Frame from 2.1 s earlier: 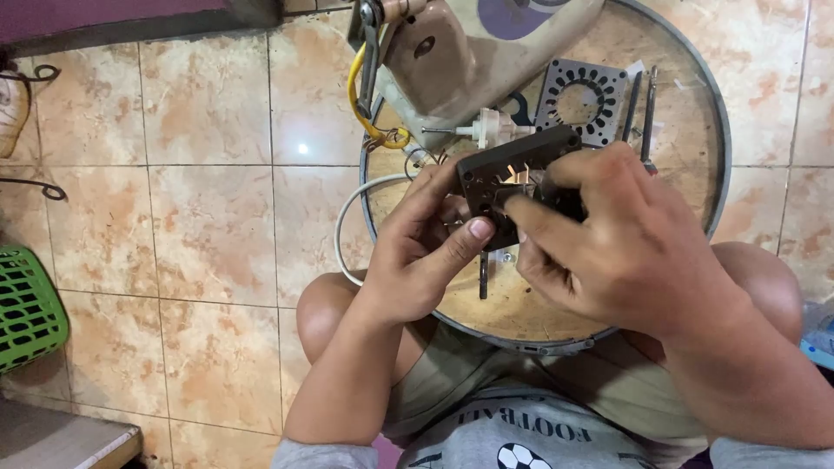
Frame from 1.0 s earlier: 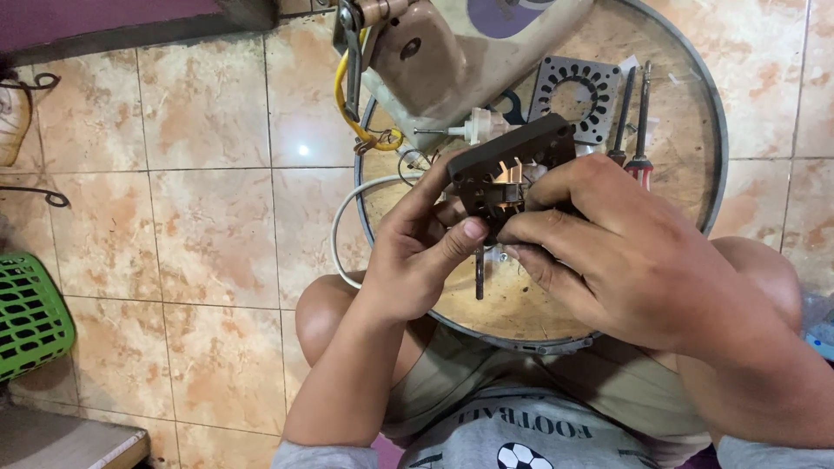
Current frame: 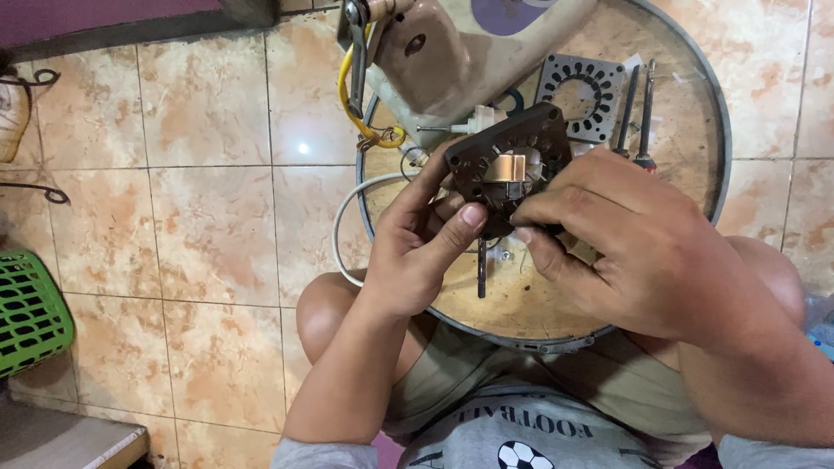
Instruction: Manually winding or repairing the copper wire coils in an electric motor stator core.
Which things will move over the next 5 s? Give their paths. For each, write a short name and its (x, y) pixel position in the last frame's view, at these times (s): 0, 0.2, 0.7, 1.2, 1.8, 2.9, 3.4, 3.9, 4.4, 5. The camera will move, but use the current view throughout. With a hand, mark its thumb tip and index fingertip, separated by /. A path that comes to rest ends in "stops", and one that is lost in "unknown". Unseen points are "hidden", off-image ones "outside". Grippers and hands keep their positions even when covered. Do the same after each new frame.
dark square stator core: (512, 171) (513, 174) (510, 183) (508, 183) (517, 181) (532, 205) (529, 209) (530, 215) (530, 205) (523, 206)
left hand: (474, 219)/(462, 147) (476, 222)/(466, 151) (468, 227)/(457, 154) (467, 225)/(459, 154) (474, 226)/(468, 160) (495, 242)/(494, 173) (485, 247)/(495, 173) (493, 245)/(496, 170) (492, 233)/(494, 165) (475, 229)/(472, 168)
right hand: (533, 243)/(526, 222) (538, 230)/(511, 206) (538, 231)/(512, 205) (533, 245)/(505, 191) (537, 230)/(519, 200) (515, 188)/(524, 175) (518, 185)/(526, 172) (522, 203)/(521, 188) (523, 217)/(525, 199) (532, 223)/(510, 205)

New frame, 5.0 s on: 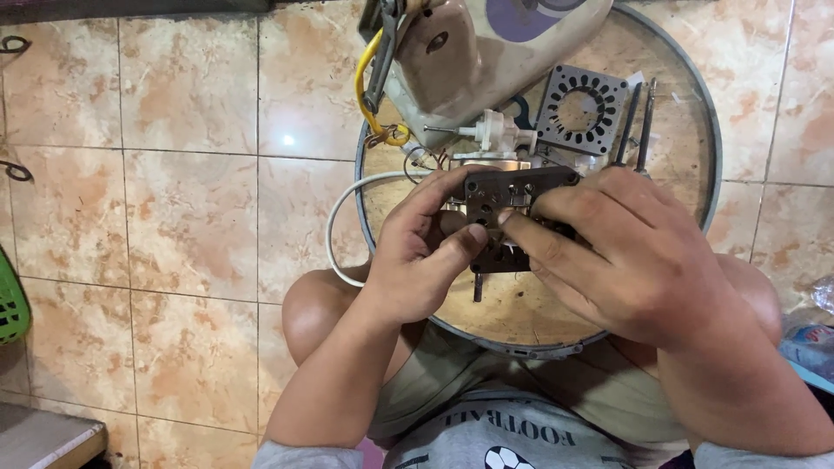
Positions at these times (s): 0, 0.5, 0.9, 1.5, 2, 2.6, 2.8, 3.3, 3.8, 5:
dark square stator core: (523, 219) (522, 215) (523, 215) (533, 213) (531, 207) (526, 201) (527, 204) (533, 208) (539, 222) (516, 193)
left hand: (473, 238)/(472, 177) (475, 236)/(479, 175) (480, 236)/(489, 175) (486, 239)/(495, 174) (487, 239)/(491, 172) (485, 237)/(487, 171) (489, 237)/(491, 168) (497, 241)/(500, 171) (497, 250)/(507, 178) (492, 235)/(480, 166)
right hand: (531, 237)/(512, 219) (537, 244)/(508, 209) (540, 243)/(513, 207) (528, 252)/(523, 220) (533, 245)/(523, 226) (528, 230)/(532, 200) (528, 238)/(529, 208) (520, 237)/(525, 217) (520, 208)/(535, 204) (557, 259)/(536, 237)

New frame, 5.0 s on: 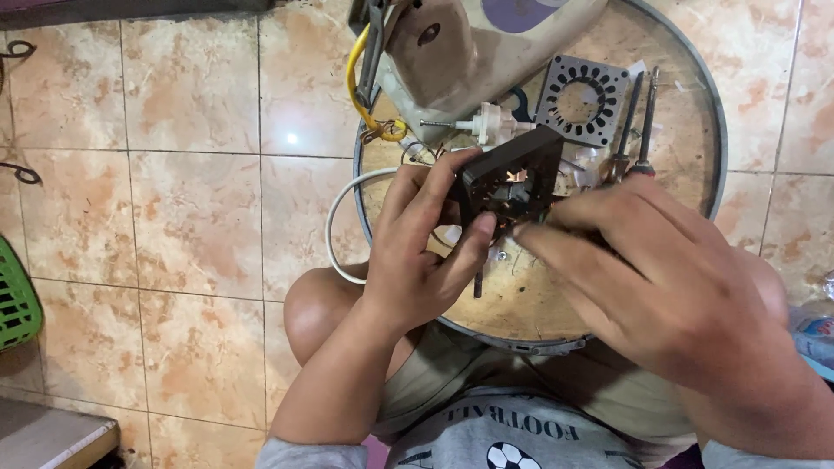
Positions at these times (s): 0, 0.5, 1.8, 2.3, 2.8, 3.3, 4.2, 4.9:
dark square stator core: (512, 180) (519, 213) (517, 206) (520, 211) (524, 207) (529, 213) (530, 207) (530, 196)
left hand: (489, 224)/(475, 153) (477, 230)/(481, 163) (469, 224)/(477, 161) (476, 230)/(479, 162) (485, 231)/(483, 163) (485, 234)/(490, 168) (484, 238)/(488, 162) (488, 233)/(487, 153)
right hand: (556, 246)/(533, 224) (530, 212)/(517, 205) (508, 245)/(500, 206) (538, 216)/(525, 186) (542, 225)/(525, 202) (536, 224)/(514, 204) (532, 252)/(518, 210) (532, 237)/(524, 212)

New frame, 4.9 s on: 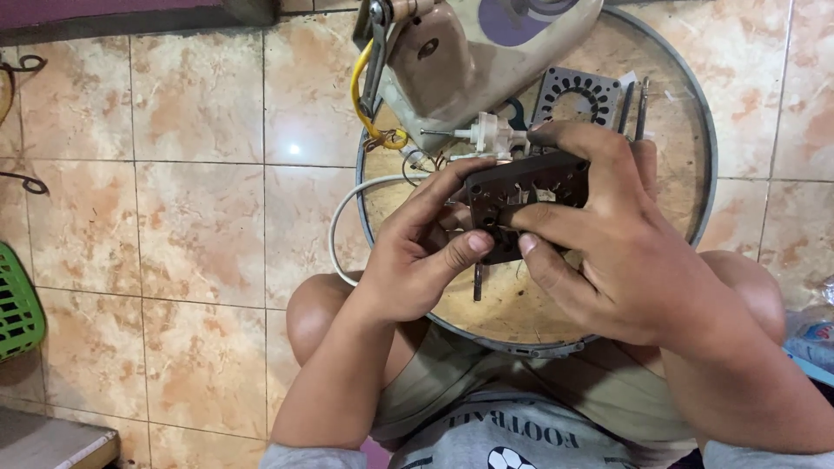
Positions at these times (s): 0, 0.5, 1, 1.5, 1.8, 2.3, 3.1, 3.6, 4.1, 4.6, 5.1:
dark square stator core: (528, 207) (525, 206) (524, 201) (533, 230) (534, 232) (538, 227) (529, 222) (504, 199) (511, 197) stops
left hand: (487, 243)/(487, 166) (486, 241)/(482, 169) (486, 239)/(476, 164) (502, 259)/(504, 175) (493, 250)/(502, 175) (492, 239)/(503, 194) (492, 241)/(487, 198) (465, 222)/(461, 176) (467, 222)/(471, 173) stops
right hand: (530, 247)/(522, 223) (541, 227)/(536, 190) (535, 252)/(534, 233) (525, 205)/(540, 191) (533, 197)/(545, 182) (535, 190)/(547, 178) (525, 203)/(534, 201) (536, 236)/(509, 214) (521, 238)/(507, 196) (510, 246)/(507, 210) (527, 222)/(532, 195)

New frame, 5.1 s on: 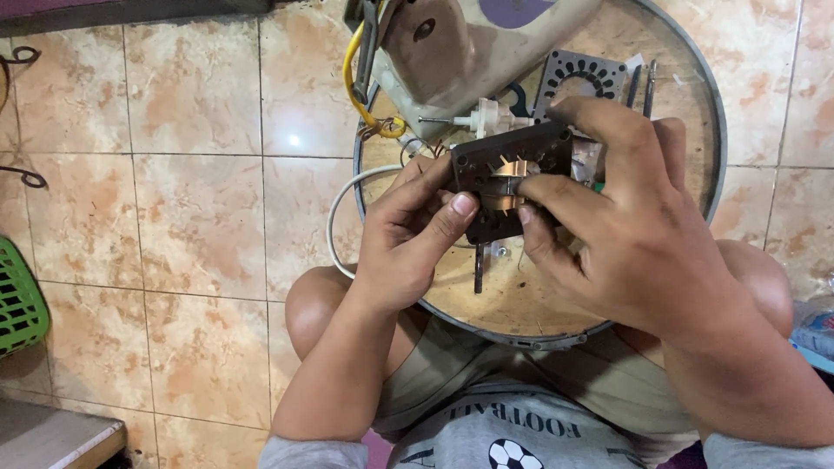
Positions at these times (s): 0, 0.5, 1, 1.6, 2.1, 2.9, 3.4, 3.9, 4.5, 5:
dark square stator core: (513, 184) (530, 196) (530, 215) (523, 220) (512, 211) (510, 192) (511, 188) (516, 196) (525, 219) (529, 219)
left hand: (467, 207)/(470, 164) (481, 222)/(486, 176) (487, 230)/(500, 183) (494, 235)/(495, 181) (469, 221)/(475, 171) (462, 212)/(471, 163) (463, 208)/(465, 160) (474, 212)/(480, 165) (485, 228)/(497, 179) (465, 212)/(495, 179)
right hand: (526, 206)/(531, 178) (518, 203)/(521, 197) (531, 181)/(548, 168) (524, 189)/(524, 175) (558, 231)/(514, 207) (508, 224)/(504, 181) (503, 227)/(511, 199) (516, 242)/(512, 217) (517, 197)/(531, 176) (522, 189)/(531, 177)

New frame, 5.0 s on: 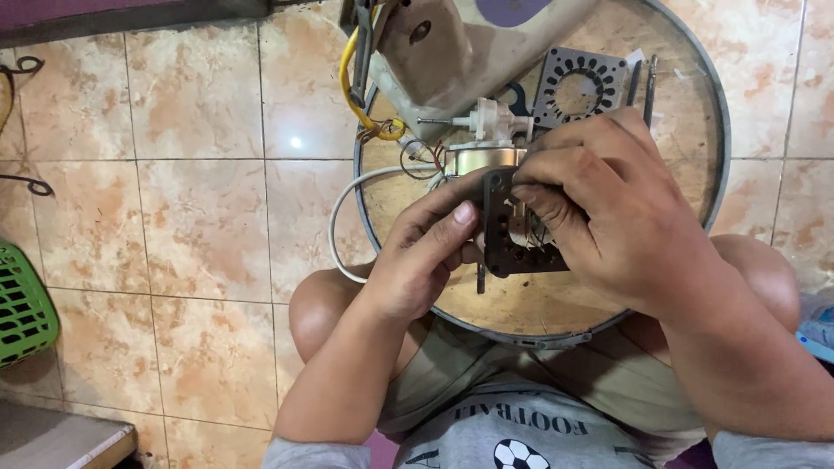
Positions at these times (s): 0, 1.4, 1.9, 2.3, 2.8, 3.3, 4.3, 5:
dark square stator core: (529, 220) (510, 198) (506, 200) (488, 221) (497, 240) (506, 250) (510, 253) (514, 268)
left hand: (464, 213)/(495, 180) (470, 220)/(466, 169) (470, 217)/(466, 172) (458, 238)/(451, 194) (448, 242)/(458, 206) (462, 255)/(475, 225) (475, 263)/(483, 227) (479, 274)/(490, 234)
right hand: (522, 189)/(530, 177) (538, 222)/(509, 209) (542, 226)/(503, 212) (533, 263)/(498, 232) (508, 295)/(491, 240) (494, 304)/(490, 242) (518, 285)/(510, 270) (513, 248)/(516, 231)

